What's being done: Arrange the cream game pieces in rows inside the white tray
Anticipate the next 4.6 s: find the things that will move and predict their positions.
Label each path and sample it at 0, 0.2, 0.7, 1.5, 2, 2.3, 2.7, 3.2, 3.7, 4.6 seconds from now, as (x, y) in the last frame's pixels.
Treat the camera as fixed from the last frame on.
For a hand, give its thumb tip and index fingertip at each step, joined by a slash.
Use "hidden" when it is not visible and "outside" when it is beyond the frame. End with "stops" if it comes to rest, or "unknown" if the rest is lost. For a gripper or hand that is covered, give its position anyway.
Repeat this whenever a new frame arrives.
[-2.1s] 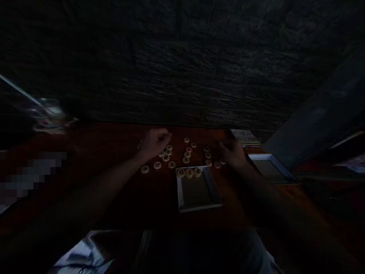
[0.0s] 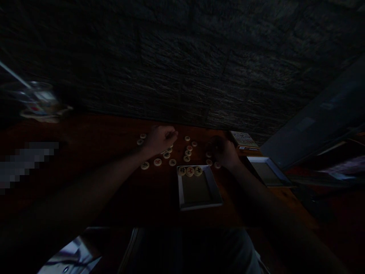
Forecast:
cream round game piece with red character: (161, 149) (161, 149) (161, 149) (161, 149) (161, 149) (161, 149) (161, 149) (162, 144) (197, 135) (195, 137)
left hand: (176, 133)/(171, 141) (176, 134)/(170, 141) (175, 133)/(169, 141) (172, 131)/(169, 138) (155, 117)/(156, 123) unknown
right hand: (209, 146)/(208, 145) (214, 142)/(210, 141) (214, 148)/(210, 149) (217, 169)/(214, 166) (202, 149)/(200, 150) (188, 139)/(184, 138) (198, 138)/(193, 138) (198, 139)/(192, 138) (195, 137)/(189, 137) (196, 137)/(191, 140)

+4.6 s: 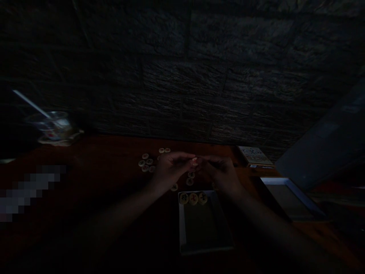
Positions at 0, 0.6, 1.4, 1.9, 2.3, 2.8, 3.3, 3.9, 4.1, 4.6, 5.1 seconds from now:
cream round game piece with red character: (195, 161) (192, 165) (185, 162) (189, 168) (192, 165) (193, 164) (191, 164) (194, 166) (195, 165) (194, 162) (191, 165)
left hand: (198, 162)/(196, 158) (202, 172)/(201, 160) (196, 162)/(196, 160) (198, 163)/(194, 161) (196, 162)/(195, 158) (196, 163)/(196, 158) (199, 164)/(196, 159) (202, 168)/(200, 160) (203, 171)/(200, 160) (198, 162)/(198, 153) (201, 167)/(200, 159)
right hand: (197, 160)/(193, 162) (195, 164)/(196, 164) (195, 165)/(192, 165) (193, 164)/(192, 163) (197, 162)/(193, 158) (197, 162)/(196, 161) (195, 164)/(195, 164) (193, 165)/(194, 162) (194, 164)/(194, 164) (193, 167)/(193, 158) (195, 161)/(196, 163)

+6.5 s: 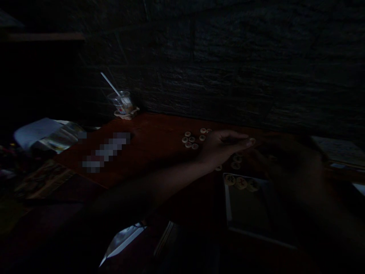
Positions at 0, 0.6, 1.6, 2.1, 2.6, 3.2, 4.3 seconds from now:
left hand: (256, 142)/(250, 138) (259, 141)/(258, 144) (259, 146)/(258, 144) (260, 145)/(260, 145) (261, 146)/(258, 148) (259, 146)/(258, 149) (261, 150)/(260, 146)

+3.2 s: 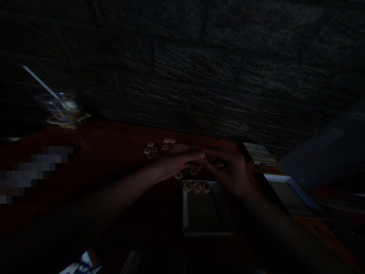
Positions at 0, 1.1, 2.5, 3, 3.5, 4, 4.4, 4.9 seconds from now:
left hand: (206, 155)/(207, 157) (207, 158)/(208, 154) (207, 155)/(208, 156) (204, 155)/(203, 149) (202, 152)/(202, 144) (207, 159)/(207, 149) (206, 155)/(205, 151) (207, 163)/(207, 151)
right hand: (202, 162)/(200, 151) (201, 162)/(200, 150) (202, 162)/(199, 152) (205, 160)/(200, 151) (203, 156)/(202, 150) (202, 153)/(202, 156) (202, 155)/(202, 158) (200, 157)/(202, 156)

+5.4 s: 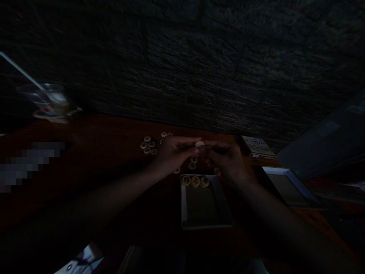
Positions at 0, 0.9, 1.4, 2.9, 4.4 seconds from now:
left hand: (203, 150)/(202, 139) (206, 157)/(207, 145) (204, 150)/(203, 139) (202, 145)/(204, 139) (201, 145)/(201, 138)

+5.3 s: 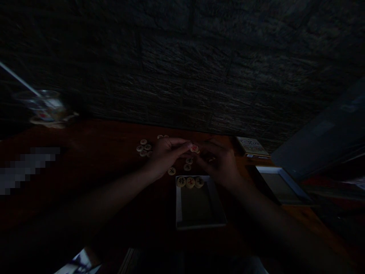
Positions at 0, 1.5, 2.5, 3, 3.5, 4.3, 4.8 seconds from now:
cream round game piece with red character: (194, 148) (209, 183) stops
cream round game piece: hidden hidden hidden (190, 155) (191, 155) (195, 146) (193, 149)
left hand: (194, 144)/(196, 144) (204, 162)/(206, 164) (206, 165)/(208, 168) (158, 113)/(165, 114) (163, 104)/(169, 106) (193, 147)/(194, 145) (193, 149)/(195, 147)
right hand: (196, 155)/(192, 148) (216, 188)/(208, 189) (215, 186)/(206, 187) (202, 140)/(198, 142) (197, 159)/(184, 159) (195, 145)/(194, 143) (192, 148)/(194, 149)

